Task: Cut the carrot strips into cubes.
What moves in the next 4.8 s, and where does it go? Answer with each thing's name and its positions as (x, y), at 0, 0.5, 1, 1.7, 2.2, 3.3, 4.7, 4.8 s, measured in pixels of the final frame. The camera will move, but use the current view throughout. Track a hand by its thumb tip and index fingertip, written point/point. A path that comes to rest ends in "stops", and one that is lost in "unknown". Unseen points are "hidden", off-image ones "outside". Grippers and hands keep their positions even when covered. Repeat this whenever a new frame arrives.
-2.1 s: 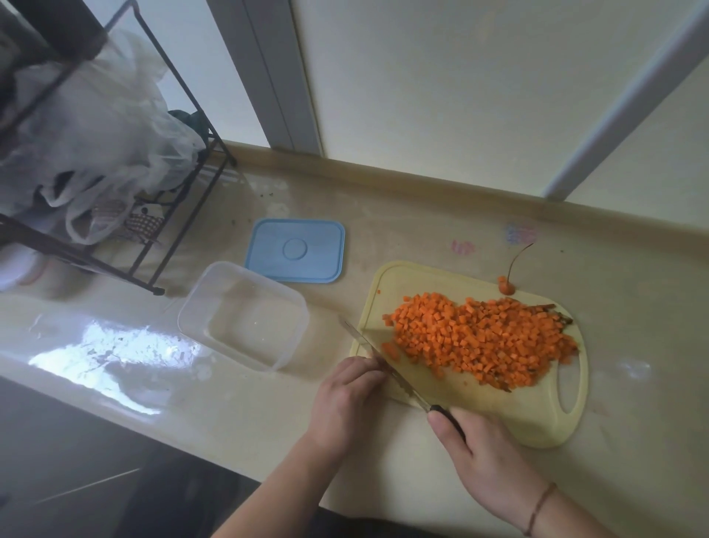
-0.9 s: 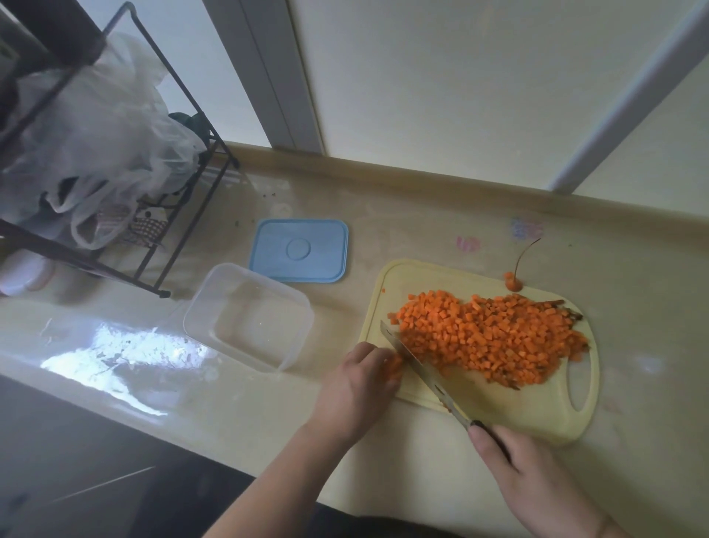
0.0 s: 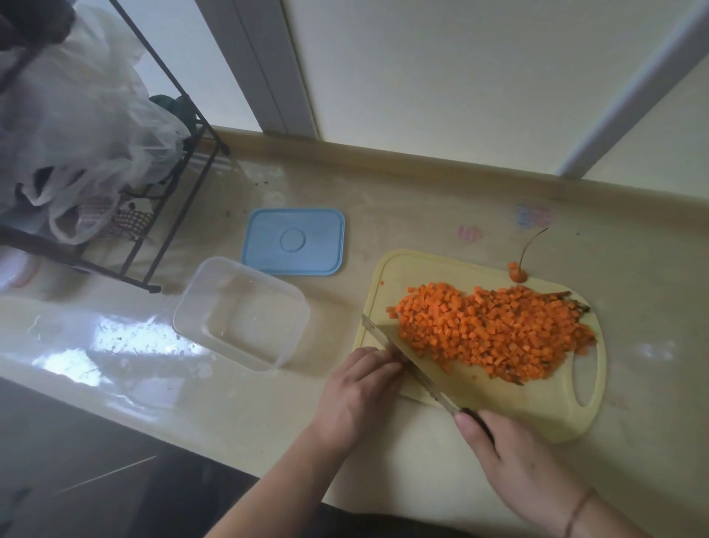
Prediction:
cleaver with black handle: (421, 377) (426, 373) (410, 357) (423, 378) (403, 354) (413, 375) stops
left hand: (397, 372)/(400, 360) (402, 365)/(401, 357) (389, 367)/(396, 361) (397, 366)/(397, 361) (393, 369)/(396, 362) (392, 367)/(393, 361) (388, 369)/(379, 371) (387, 368)/(379, 369)
right hand: (466, 418)/(481, 443) (473, 418)/(495, 446) (456, 394)/(471, 423) (474, 424)/(499, 451) (445, 386)/(466, 419) (457, 414)/(486, 445) (451, 416)/(471, 444) (450, 415)/(468, 445)

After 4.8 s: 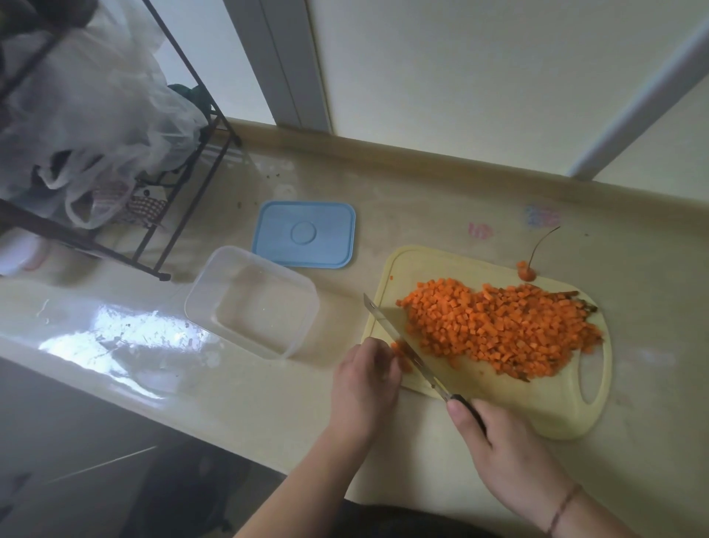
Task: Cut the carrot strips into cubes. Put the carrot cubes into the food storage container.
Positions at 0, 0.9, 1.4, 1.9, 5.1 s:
cleaver with black handle: (419, 364) (465, 336) (470, 377) (470, 395) (676, 430)
left hand: (395, 362)/(387, 362) (401, 342)/(412, 341) (456, 376)/(447, 358) (458, 346)/(445, 325) (578, 350)/(561, 303)
right hand: (461, 407)/(475, 438) (497, 400)/(499, 427) (478, 420)/(514, 428) (486, 425)/(520, 440) outside/(675, 481)

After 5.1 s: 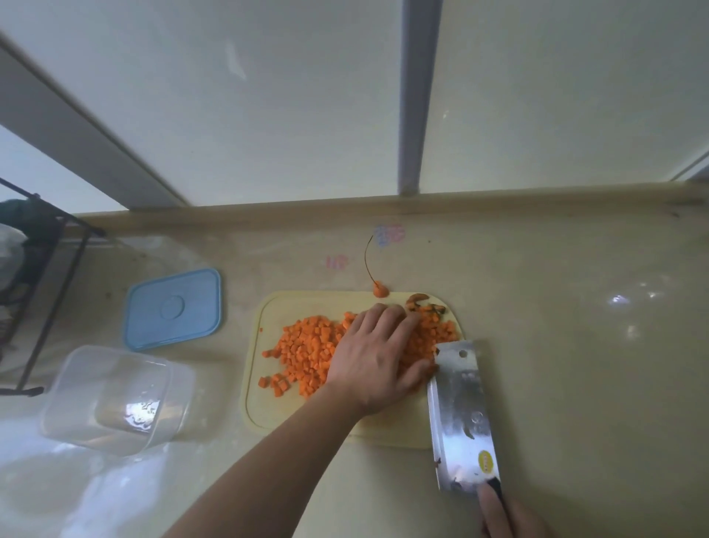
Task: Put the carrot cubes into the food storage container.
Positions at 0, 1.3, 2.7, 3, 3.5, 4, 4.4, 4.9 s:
cleaver with black handle: (463, 427) (434, 419) (138, 405) (131, 397) (339, 360) (429, 384) (396, 368) (373, 400)
pile of diced carrot cubes: (327, 349) (327, 349) (327, 349) (327, 349) (327, 349) (327, 349) (347, 357) (336, 351)
left hand: (427, 356)/(413, 313) (434, 360)/(432, 328) (111, 379)/(111, 364) (115, 391)/(115, 380) (235, 355)/(229, 333) (361, 358)/(342, 312) (372, 360)/(349, 311) (366, 353)/(358, 319)
right hand: (505, 461)/(461, 480) (450, 446)/(459, 493) (156, 412)/(192, 428) (165, 405)/(207, 415) (359, 408)/(368, 443) (447, 437)/(465, 476) (406, 416)/(415, 442) (375, 411)/(386, 443)

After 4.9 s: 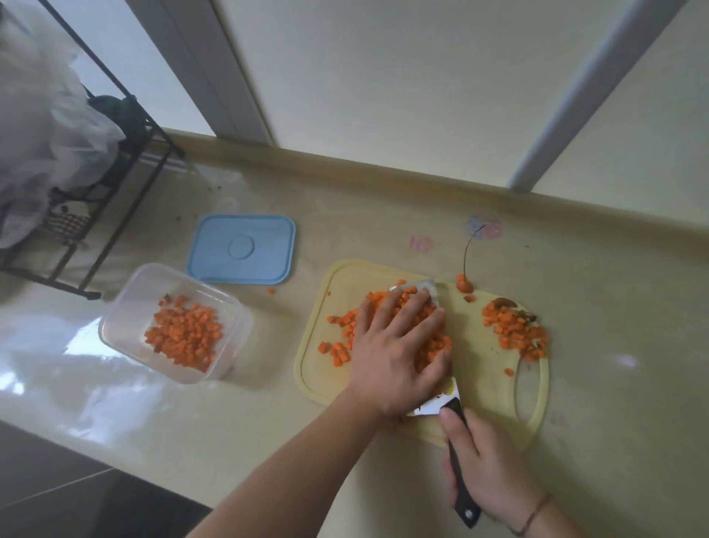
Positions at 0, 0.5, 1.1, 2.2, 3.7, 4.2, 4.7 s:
cleaver with black handle: (442, 397) (453, 391) (462, 384) (194, 341) (224, 360) hidden hidden
pile of diced carrot cubes: (415, 336) (426, 330) (435, 316) (240, 322) (188, 317) stops
left hand: (445, 347)/(439, 309) (450, 334)/(447, 305) (458, 321)/(453, 294) (168, 294)/(187, 286) (218, 309)/(216, 282) (238, 310)/(241, 282) (395, 331)/(379, 278)
right hand: (443, 409)/(448, 445) (456, 404)/(461, 442) (461, 386)/(471, 433) (196, 347)/(220, 376) (244, 367)/(272, 392) unknown

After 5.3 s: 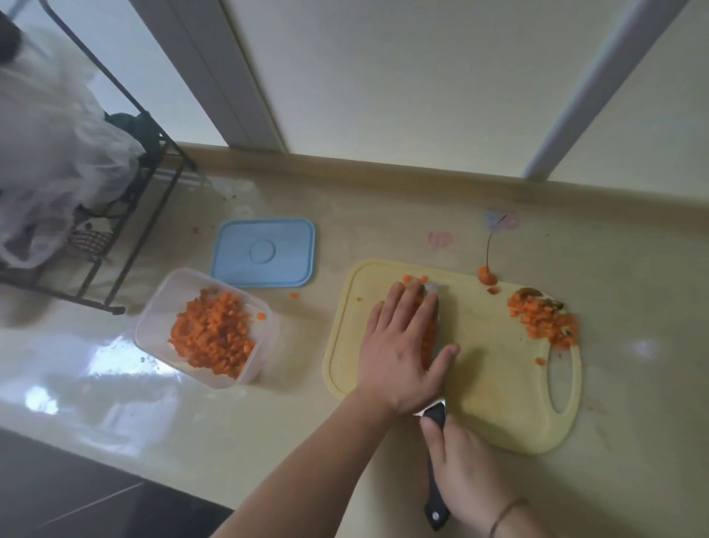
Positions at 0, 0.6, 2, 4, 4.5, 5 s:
cleaver with black handle: (434, 402) (464, 388) (229, 353) hidden hidden (491, 396)
left hand: (452, 341)/(431, 288) (456, 320)/(445, 283) (207, 301)/(214, 306) (531, 336)/(538, 307) (530, 337)/(535, 309) (515, 344)/(517, 326)
right hand: (419, 410)/(417, 417) (457, 412)/(461, 447) (260, 363)/(281, 388) unknown

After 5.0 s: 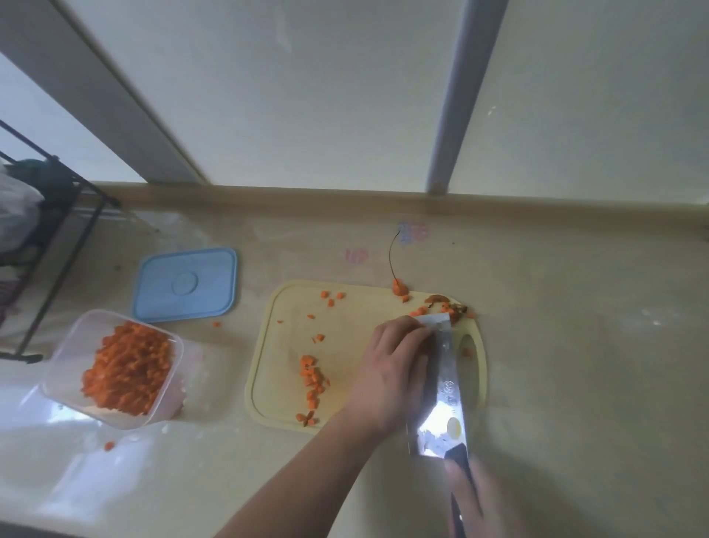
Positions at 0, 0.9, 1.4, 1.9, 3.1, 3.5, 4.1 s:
cleaver with black handle: (442, 399) (377, 385) (362, 397) (348, 394) (374, 374) (369, 377) (150, 400)
left hand: (418, 351)/(423, 333) (318, 348)/(326, 328) (351, 354)/(353, 324) (310, 330)/(306, 300) (356, 325)/(360, 300) (395, 368)/(387, 312) (132, 335)/(131, 297)
right hand: (390, 411)/(395, 391) (389, 432)/(389, 454) (351, 429)/(370, 455) (350, 439)/(366, 459) (379, 440)/(384, 440) (366, 419)/(362, 416) (161, 409)/(202, 423)

